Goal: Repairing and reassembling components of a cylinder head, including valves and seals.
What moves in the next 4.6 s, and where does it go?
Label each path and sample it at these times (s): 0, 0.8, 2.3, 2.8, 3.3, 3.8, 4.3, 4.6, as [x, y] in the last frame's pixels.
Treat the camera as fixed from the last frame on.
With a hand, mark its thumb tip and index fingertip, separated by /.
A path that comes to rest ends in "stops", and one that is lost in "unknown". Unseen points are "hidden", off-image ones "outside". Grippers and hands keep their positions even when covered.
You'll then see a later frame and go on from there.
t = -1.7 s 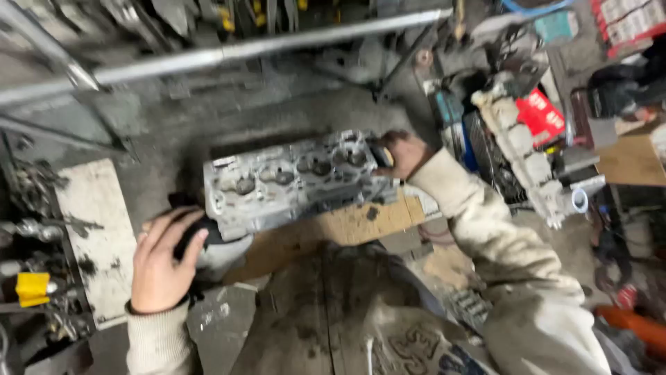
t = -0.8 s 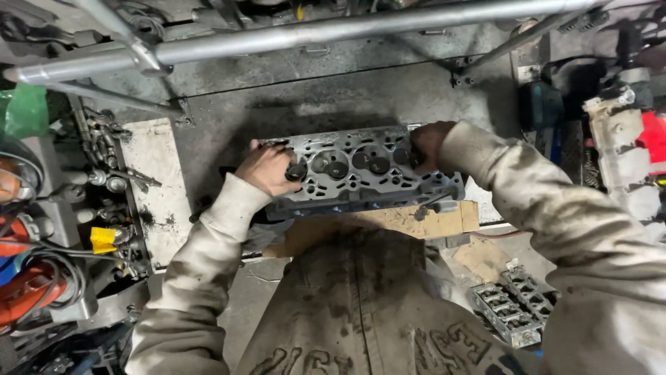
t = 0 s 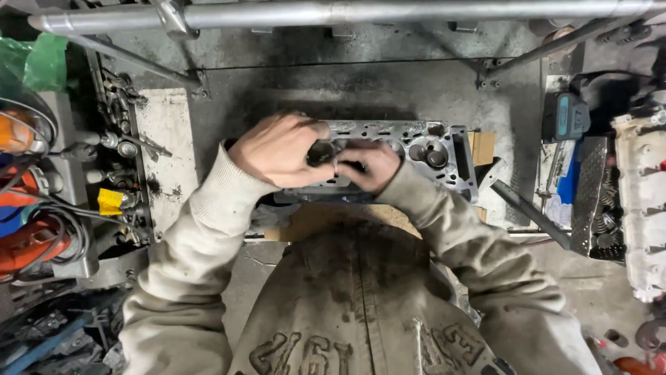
bunch of engine valves: [321, 153] [343, 134] [381, 105] [393, 120] outside [431, 73] [441, 85] [403, 20]
left hand: [331, 167]/[311, 138] [348, 155]/[341, 142] [380, 130]/[384, 125] [388, 155]/[369, 129] [413, 55]/[409, 33] [418, 116]/[415, 69] [423, 135]/[404, 112] [401, 76]/[402, 59]
right hand: [336, 174]/[334, 153] [363, 201]/[355, 201] [422, 209]/[391, 192] [428, 201]/[386, 172] [454, 202]/[420, 188] [446, 196]/[420, 182] [436, 206]/[418, 198] [495, 214]/[488, 207]

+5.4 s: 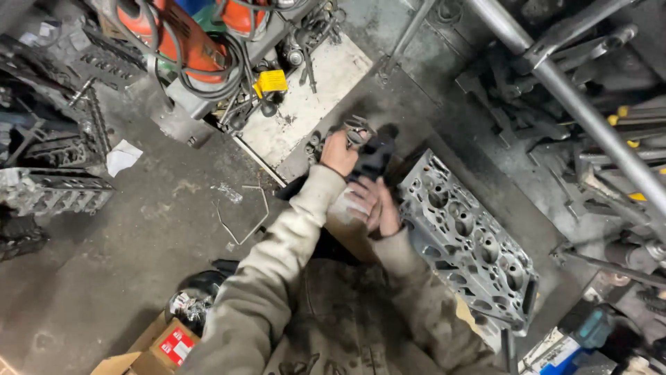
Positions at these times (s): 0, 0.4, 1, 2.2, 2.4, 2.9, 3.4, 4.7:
aluminium cylinder head: [468, 242] [468, 242] [468, 242] [418, 215] [422, 229] [450, 233] [447, 246] [427, 248]
bunch of engine valves: [356, 131] [366, 112] [341, 111] stops
black and white rag: [373, 161] [373, 161] [371, 171] hidden hidden [416, 121] [422, 122] [422, 122]
left hand: [356, 141]/[357, 134] [364, 130]/[358, 123] [373, 154]/[369, 149] [357, 133]/[370, 141] [360, 115]/[367, 125] [386, 126]/[386, 145] [378, 150]/[385, 147] [282, 123]/[282, 115]
right hand: [384, 180]/[360, 179] [391, 244]/[378, 236] [566, 311]/[560, 303] [536, 257]/[520, 253] [553, 269]/[529, 259] [564, 307]/[538, 285] [561, 326]/[540, 291] [496, 210]/[496, 203]

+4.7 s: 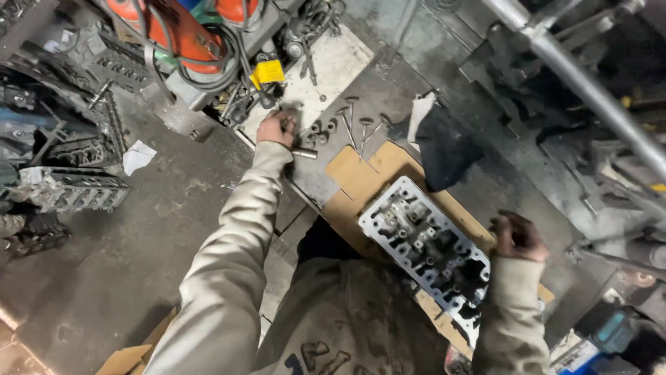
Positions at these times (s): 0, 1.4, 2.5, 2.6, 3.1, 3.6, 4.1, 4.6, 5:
left hand: [293, 120]/[294, 113] [289, 124]/[287, 120] [301, 140]/[298, 134] [301, 140]/[298, 136] [298, 131]/[293, 129] [308, 135]/[294, 126] [303, 107]/[300, 104] [302, 102]/[299, 97] [304, 111]/[302, 102]
right hand: [501, 220]/[502, 213] [332, 125]/[338, 115] [330, 122]/[335, 117] [329, 125]/[335, 121] [321, 125]/[321, 121] [318, 125]/[315, 118] [320, 125]/[320, 114] [318, 113]/[319, 104] [308, 112]/[308, 105]

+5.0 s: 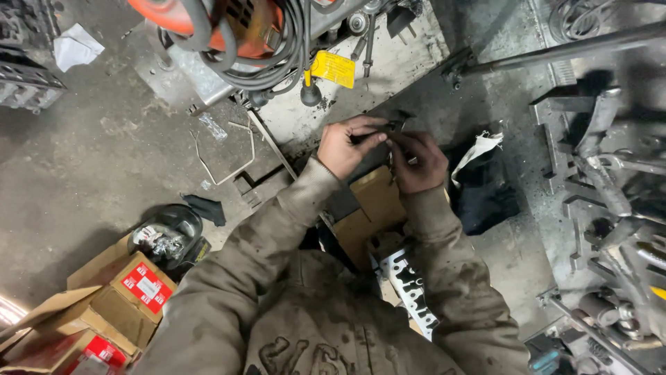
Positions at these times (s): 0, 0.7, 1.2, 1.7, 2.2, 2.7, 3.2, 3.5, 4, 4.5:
valve spring: hidden hidden hidden hidden hidden hidden [369, 142] [382, 86] [390, 73] [390, 73]
valve spring: [362, 149] [362, 149] [362, 149] [362, 149] [362, 149] [362, 149] [362, 149] [362, 149] [357, 141] [411, 82]
pair of valve springs: hidden hidden hidden hidden hidden hidden [339, 159] [330, 158] [324, 142] [351, 91]
left hand: [384, 138]/[383, 121] [364, 154]/[364, 131] [363, 158]/[361, 136] [360, 164]/[359, 144] [361, 170]/[360, 154] [349, 186]/[346, 145] [345, 177]/[349, 139] [334, 177]/[335, 137] [328, 150]/[328, 131] [350, 111]/[356, 93]
right hand: [390, 142]/[394, 135] [376, 145]/[378, 133] [376, 149]/[374, 137] [372, 160]/[366, 149] [375, 166]/[367, 155] [372, 162]/[374, 143] [370, 158]/[369, 138] [376, 99]/[380, 80] [346, 143]/[353, 127] [396, 88]/[408, 76]

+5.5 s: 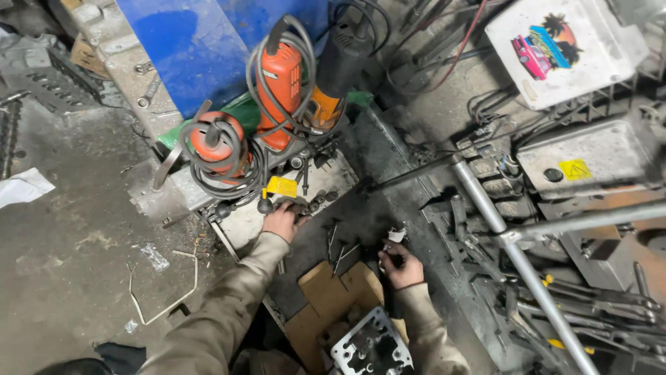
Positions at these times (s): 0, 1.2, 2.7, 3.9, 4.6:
aluminium cylinder head: [375, 349] [375, 349] outside outside outside
long steel socket: [281, 267] [322, 276] hidden outside outside
pair of valve springs: [308, 207] [333, 201] stops
left hand: [309, 219]/[301, 208] [332, 270]/[336, 275] [436, 358]/[406, 345] outside outside
right hand: [381, 255]/[385, 251] outside outside outside outside

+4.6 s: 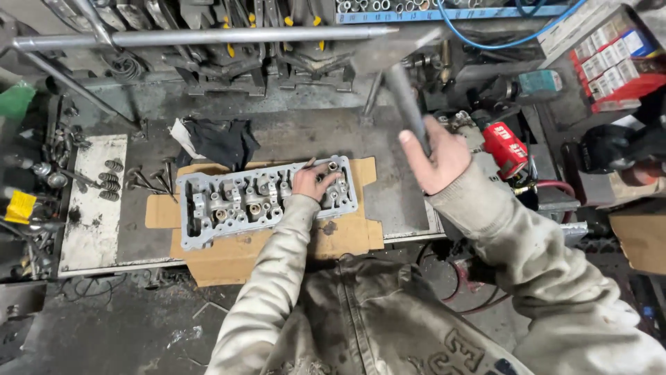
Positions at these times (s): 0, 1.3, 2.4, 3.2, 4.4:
hammer: [402, 89] [360, 131] [390, 162] [449, 59] [401, 177]
long steel socket: [333, 167] [337, 167] [331, 161] [345, 174] [315, 165]
left hand: [340, 176]/[330, 166] [344, 175]/[333, 165] [336, 168]/[328, 160] [349, 184]/[341, 175] [321, 173]/[314, 163]
right hand: [404, 135]/[416, 139] [369, 161]/[376, 165] [391, 186]/[399, 197] [430, 99]/[433, 110] [393, 193]/[399, 206]

